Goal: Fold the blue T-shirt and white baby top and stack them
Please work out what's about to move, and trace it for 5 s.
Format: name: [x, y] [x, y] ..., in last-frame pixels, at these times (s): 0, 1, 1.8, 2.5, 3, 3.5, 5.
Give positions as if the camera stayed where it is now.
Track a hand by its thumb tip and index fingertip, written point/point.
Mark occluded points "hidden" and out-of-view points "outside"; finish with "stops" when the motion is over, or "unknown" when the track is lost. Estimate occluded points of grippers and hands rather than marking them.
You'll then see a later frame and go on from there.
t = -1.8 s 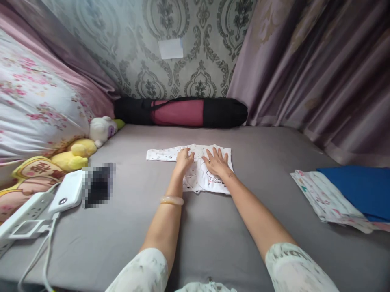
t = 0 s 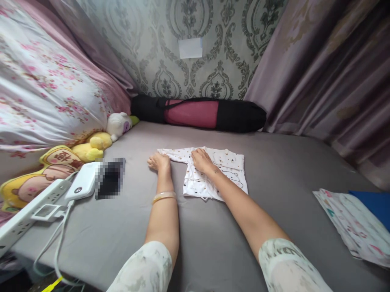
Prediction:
left hand: [164, 155]/[162, 153] [167, 140]/[170, 136] unknown
right hand: [193, 155]/[192, 156] [181, 161]/[190, 148] [223, 149]/[214, 153] [224, 154]/[221, 157] [228, 159]/[228, 157] [211, 164]/[211, 153] [221, 158]/[223, 152]

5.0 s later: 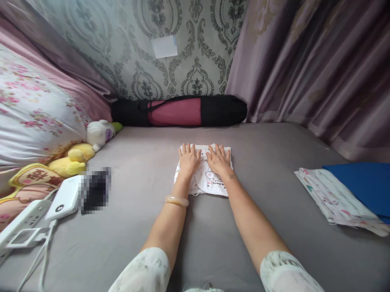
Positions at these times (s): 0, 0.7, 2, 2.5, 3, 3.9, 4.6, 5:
white patterned baby top: [204, 169] [204, 169] [204, 167] [205, 168] [204, 169] [204, 171] [204, 166] [205, 160]
left hand: [198, 151]/[192, 146] [201, 155]/[198, 149] [199, 177]/[198, 166] [198, 183]/[195, 170] [196, 186]/[194, 172] [177, 195]/[182, 194] [176, 179]/[179, 177] [177, 161]/[182, 159]
right hand: [208, 153]/[210, 147] [205, 156]/[204, 149] [204, 179]/[202, 168] [205, 187]/[201, 174] [205, 194]/[200, 180] [237, 196]/[228, 189] [238, 184]/[231, 180] [234, 160]/[231, 156]

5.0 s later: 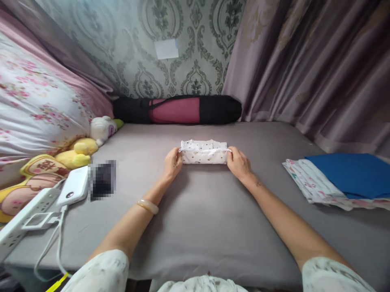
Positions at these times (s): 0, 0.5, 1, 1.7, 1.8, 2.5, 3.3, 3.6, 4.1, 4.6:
left hand: [179, 153]/[183, 152] [182, 144]/[185, 144] [184, 142]/[184, 144] [183, 141]/[180, 142] [186, 141]/[183, 139] [201, 148]/[200, 143] [193, 147]/[188, 142] [192, 147]/[186, 142] [189, 146]/[183, 141] [197, 148]/[192, 142]
right hand: [230, 152]/[227, 149] [226, 143]/[224, 142] [225, 142]/[225, 142] [226, 140]/[226, 143] [226, 139]/[225, 140] [204, 150]/[201, 143] [208, 147]/[212, 141] [214, 147]/[217, 142] [217, 147]/[220, 142] [211, 148]/[212, 143]

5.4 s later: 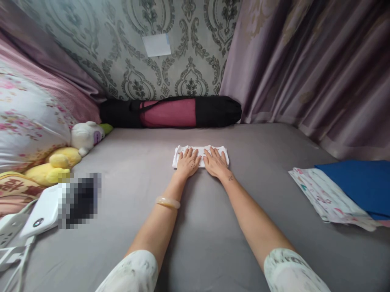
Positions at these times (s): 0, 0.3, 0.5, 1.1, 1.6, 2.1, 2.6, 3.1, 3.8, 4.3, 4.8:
left hand: [200, 157]/[197, 150] [195, 152]/[196, 149] [190, 150]/[192, 149] [176, 150]/[181, 144] [170, 150]/[175, 145] [169, 151]/[173, 145] [169, 149]/[172, 144] [178, 149]/[181, 144] [192, 154]/[194, 153] [195, 154]/[193, 150] [191, 154]/[188, 149]

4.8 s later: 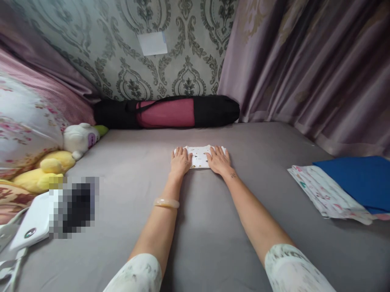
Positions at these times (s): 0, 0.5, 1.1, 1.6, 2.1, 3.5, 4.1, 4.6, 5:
white patterned baby top: [200, 157] [200, 157] [198, 157] [199, 156] [201, 146] [202, 176] stops
left hand: [191, 154]/[187, 150] [189, 154]/[184, 149] [179, 152]/[181, 149] [178, 151]/[180, 148] [174, 142]/[177, 140] [196, 176]/[195, 166] [195, 175]/[192, 166] [189, 175]/[185, 166] [182, 175]/[178, 166]
right hand: [208, 153]/[211, 148] [213, 153]/[218, 147] [220, 148]/[217, 149] [219, 150]/[217, 148] [228, 142]/[223, 138] [199, 178]/[196, 166] [201, 176]/[198, 166] [209, 174]/[212, 164] [216, 172]/[220, 163]

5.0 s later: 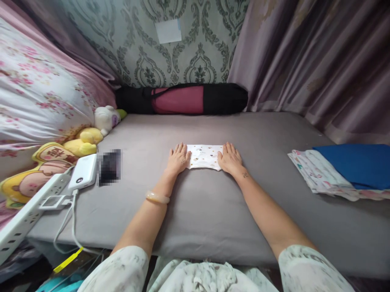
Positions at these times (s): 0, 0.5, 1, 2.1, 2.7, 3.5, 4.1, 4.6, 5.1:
left hand: [190, 152]/[187, 146] [197, 151]/[195, 144] [199, 152]/[196, 145] [201, 152]/[203, 146] [177, 147]/[180, 141] [171, 147]/[172, 142] [168, 147]/[168, 142] [172, 147]/[172, 141] [174, 147]/[173, 142]
right hand: [220, 152]/[224, 145] [214, 151]/[216, 144] [213, 151]/[215, 144] [208, 155]/[206, 148] [196, 154]/[199, 145] [182, 152]/[185, 145] [175, 153]/[179, 146] [193, 153]/[194, 146] [205, 152]/[206, 146]

